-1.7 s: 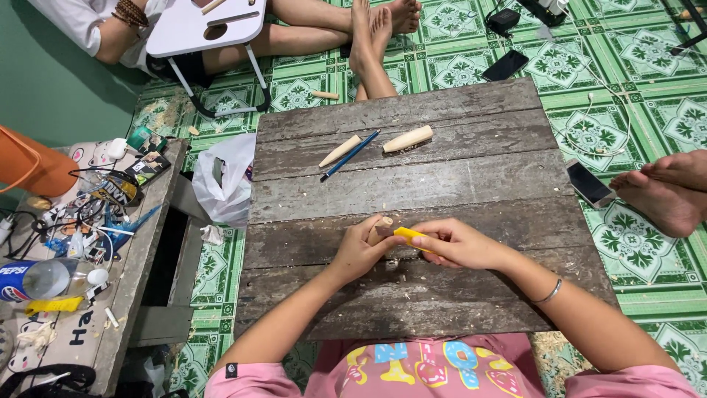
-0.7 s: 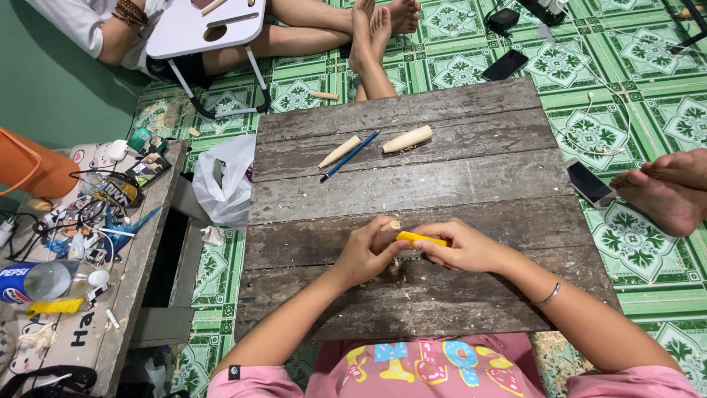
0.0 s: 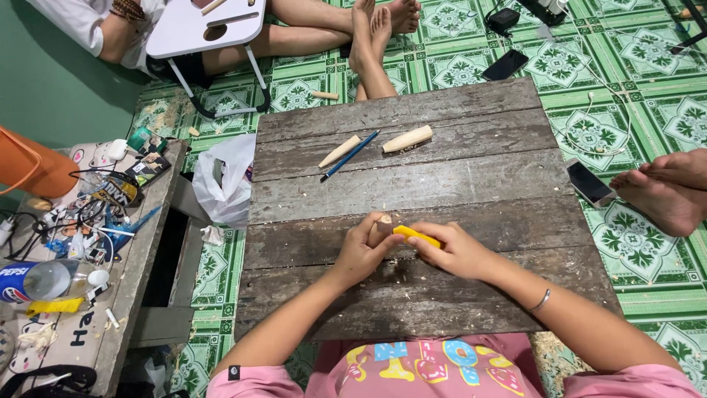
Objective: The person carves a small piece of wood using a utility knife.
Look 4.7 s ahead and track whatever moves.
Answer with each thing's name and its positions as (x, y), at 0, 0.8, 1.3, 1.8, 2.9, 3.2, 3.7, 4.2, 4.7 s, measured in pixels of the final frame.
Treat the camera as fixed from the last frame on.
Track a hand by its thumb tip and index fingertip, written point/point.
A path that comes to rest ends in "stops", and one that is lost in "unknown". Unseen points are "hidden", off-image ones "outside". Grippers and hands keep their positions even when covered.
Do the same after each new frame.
left hand: (399, 238)/(389, 230) (404, 242)/(390, 241) (400, 239)/(387, 242) (404, 246)/(393, 238) (403, 245)/(396, 212) (407, 243)/(406, 202) (410, 250)/(405, 201) (412, 258)/(408, 202) (409, 252)/(403, 205)
right hand: (414, 242)/(400, 240) (413, 244)/(402, 245) (414, 241)/(403, 241) (417, 244)/(410, 240) (415, 242)/(406, 238) (417, 243)/(411, 245) (417, 242)/(413, 251) (416, 248)/(413, 257) (416, 245)/(405, 248)

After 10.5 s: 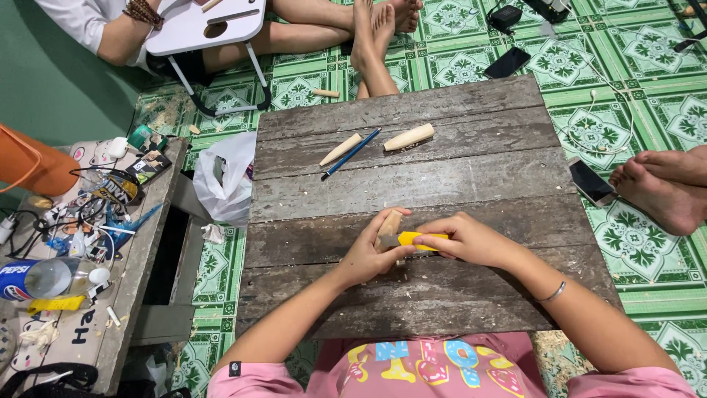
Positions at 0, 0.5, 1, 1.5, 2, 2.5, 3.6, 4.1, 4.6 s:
right hand: (421, 239)/(406, 236) (421, 245)/(412, 247) (422, 243)/(411, 247) (420, 240)/(407, 242) (420, 237)/(408, 238) (420, 237)/(408, 241) (419, 239)/(415, 251) (417, 239)/(414, 250) (416, 241)/(409, 248)

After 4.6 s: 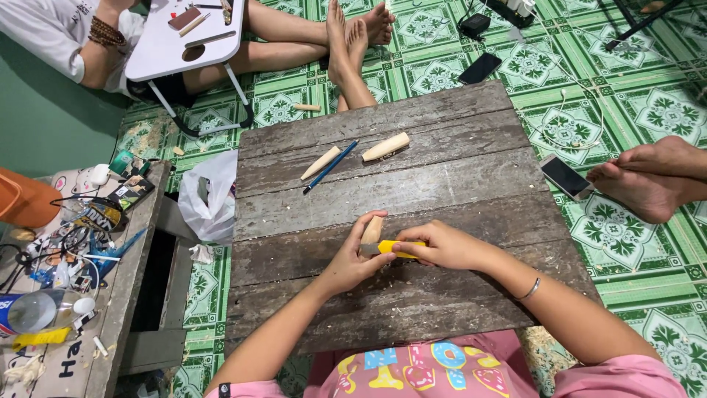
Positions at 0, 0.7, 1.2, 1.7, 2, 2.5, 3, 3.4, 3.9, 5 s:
left hand: (389, 254)/(384, 209) (392, 255)/(387, 210) (392, 255)/(387, 209) (388, 255)/(384, 211) (390, 255)/(386, 211) (394, 257)/(388, 216) (392, 248)/(384, 218) (393, 252)/(387, 225) (392, 252)/(384, 214) (390, 245)/(375, 213)
right hand: (399, 248)/(393, 256) (398, 248)/(392, 255) (399, 248)/(392, 256) (398, 248)/(393, 257) (398, 248)/(392, 256) (403, 245)/(397, 254) (402, 240)/(394, 248) (403, 243)/(390, 240) (401, 244)/(390, 245) (396, 239)/(385, 242)

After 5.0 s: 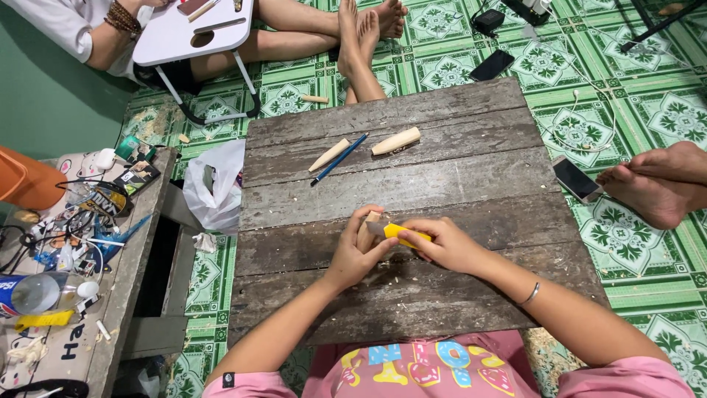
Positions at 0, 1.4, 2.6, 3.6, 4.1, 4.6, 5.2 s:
left hand: (398, 241)/(383, 208) (396, 242)/(392, 205) (401, 250)/(393, 204) (401, 248)/(392, 207) (402, 249)/(394, 205) (403, 250)/(399, 214) (398, 242)/(390, 203)

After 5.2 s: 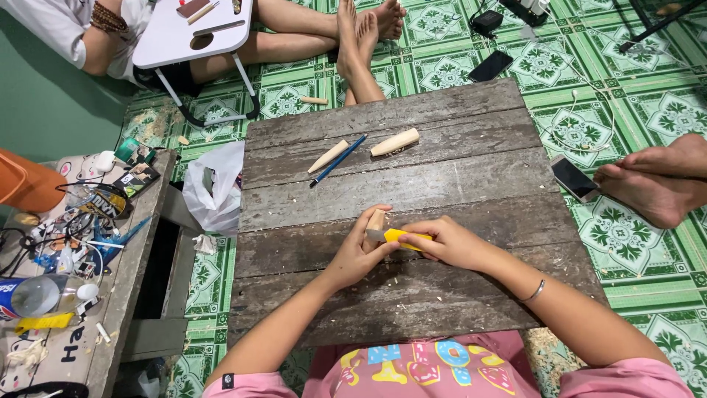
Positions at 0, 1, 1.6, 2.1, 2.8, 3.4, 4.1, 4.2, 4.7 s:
left hand: (397, 243)/(389, 204) (397, 248)/(392, 208) (399, 242)/(396, 209) (400, 244)/(397, 214) (391, 238)/(386, 194) (390, 238)/(388, 204) (384, 226)/(387, 202) (389, 234)/(382, 194) (390, 237)/(387, 214)

